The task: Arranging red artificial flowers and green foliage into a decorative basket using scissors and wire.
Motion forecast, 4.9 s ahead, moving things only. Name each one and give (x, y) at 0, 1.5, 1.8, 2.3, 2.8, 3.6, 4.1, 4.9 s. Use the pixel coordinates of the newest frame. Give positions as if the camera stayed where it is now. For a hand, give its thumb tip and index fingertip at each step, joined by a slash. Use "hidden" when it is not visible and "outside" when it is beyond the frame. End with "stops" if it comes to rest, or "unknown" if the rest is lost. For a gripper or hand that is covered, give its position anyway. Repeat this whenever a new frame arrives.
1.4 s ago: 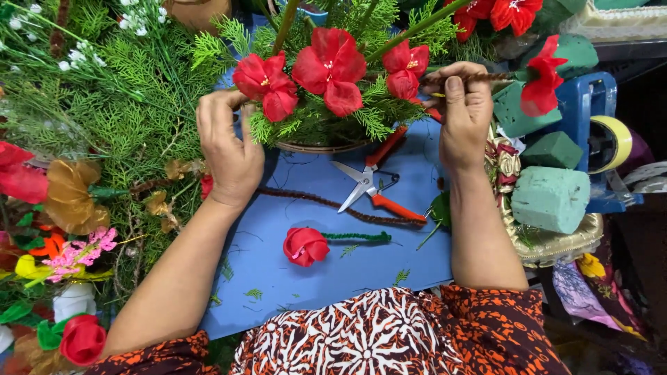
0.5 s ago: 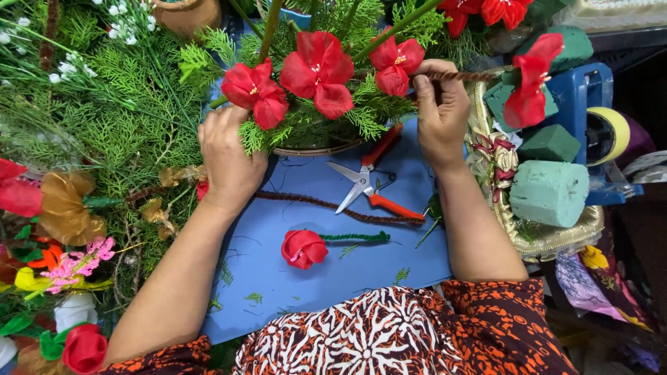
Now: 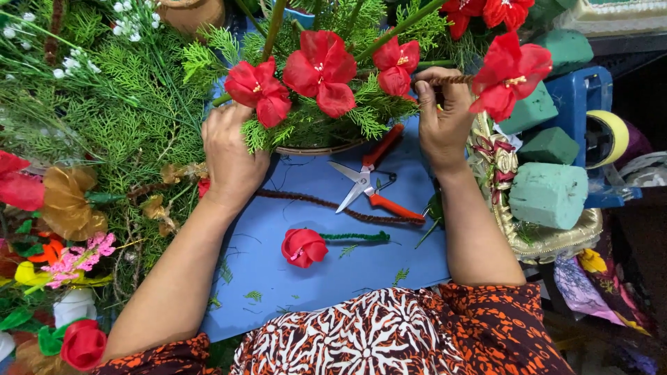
open red flower with short brown stem: (507, 77) (295, 157) (329, 153) (347, 160) (366, 145) (349, 169) (334, 171) (237, 129)
left hand: (255, 147)/(254, 105) (222, 112)/(234, 110) (212, 109)/(224, 100) (209, 111)/(211, 86) (210, 114)/(214, 86) (340, 182)/(331, 164) (326, 175)/(327, 182) (262, 159)/(268, 171)
right hand: (424, 81)/(418, 78) (350, 160)/(343, 155) (357, 152)/(353, 151) (361, 162)/(370, 168) (370, 169)/(381, 177) (347, 178)/(355, 169) (342, 180)/(345, 168) (321, 261)/(316, 225)

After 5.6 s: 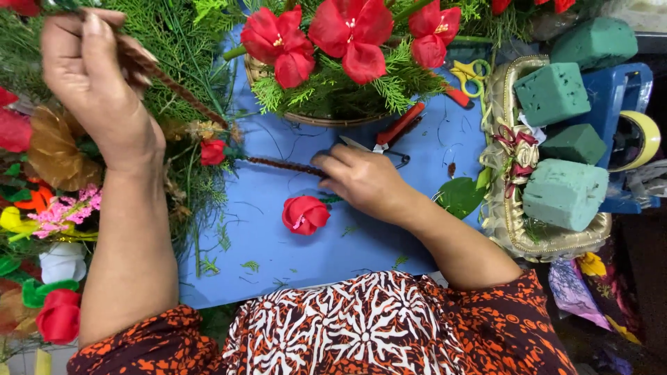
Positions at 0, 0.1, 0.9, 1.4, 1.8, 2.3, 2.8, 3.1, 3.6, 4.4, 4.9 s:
open red flower with short brown stem: (130, 54) (135, 51) (160, 22) (193, 54) (201, 54) stops
red flower with long brown stem: (307, 170) (307, 171) (339, 149) (552, 102) (491, 113) (471, 104) (475, 94) (465, 101) (464, 92) (465, 85) (460, 87)
left hand: (93, 21)/(114, 29) (106, 25)/(127, 32) (199, 63)/(205, 68) (226, 80)/(220, 104) (320, 143)/(335, 143) (324, 161)/(331, 164) (314, 157)/(327, 154) (308, 155)/(318, 153) (308, 146)/(322, 143) (314, 150)/(327, 147) (313, 151)/(327, 148)
right hand: (322, 182)/(320, 164) (322, 180)/(327, 171) (368, 182)/(367, 178) (549, 103)/(551, 102) (444, 112)/(448, 114) (411, 113)/(409, 116) (429, 101)/(422, 105) (413, 106)/(411, 108) (425, 100)/(417, 104) (454, 90)/(441, 91) (456, 87)/(445, 89)

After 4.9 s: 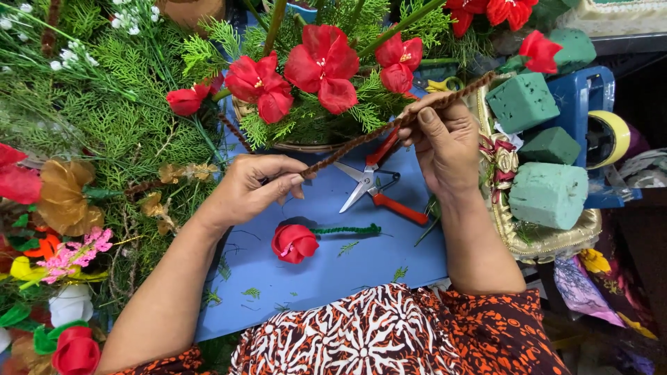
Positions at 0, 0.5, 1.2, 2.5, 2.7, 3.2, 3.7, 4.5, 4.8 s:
red flower with long brown stem: (425, 108) (443, 127) (448, 116) (465, 118) (466, 118) (469, 112) (486, 117) (233, 153) (243, 135)
left hand: (299, 177)/(312, 173) (297, 176)/(310, 174) (298, 177)/(309, 176) (300, 179)/(313, 170) (300, 178)/(314, 172) (297, 178)/(312, 165) (309, 180)/(320, 174) (334, 194)/(344, 179) (316, 166)/(324, 168)
right hand: (424, 108)/(416, 110) (418, 130)/(417, 120) (367, 158)/(352, 142) (372, 144)/(364, 146) (370, 146)/(362, 148) (380, 134)/(372, 139) (374, 146)/(366, 147) (347, 196)/(343, 198) (356, 186)/(345, 187)

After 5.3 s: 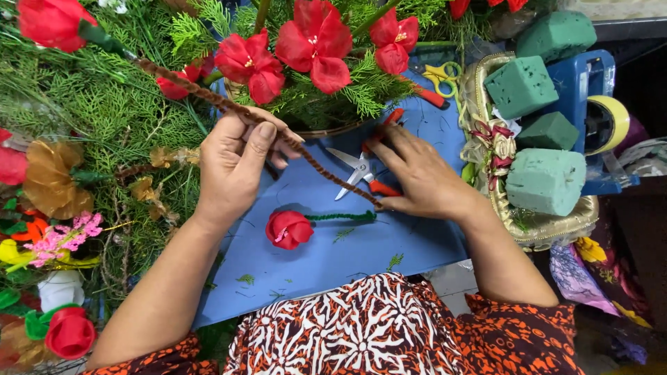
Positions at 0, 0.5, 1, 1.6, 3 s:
red flower with long brown stem: (214, 99) (178, 98) (171, 81) (129, 13) (128, 60)
orange-handled pruning shears: (367, 168) (386, 160) (416, 178) (380, 155) (376, 168)
left hand: (271, 123)/(284, 128) (230, 112)/(244, 117) (234, 113)/(245, 112) (213, 85)/(223, 89) (219, 105)/(230, 96)
right hand: (377, 203)/(370, 141) (398, 188)/(398, 141) (408, 195)/(400, 169) (391, 179)/(388, 143) unknown

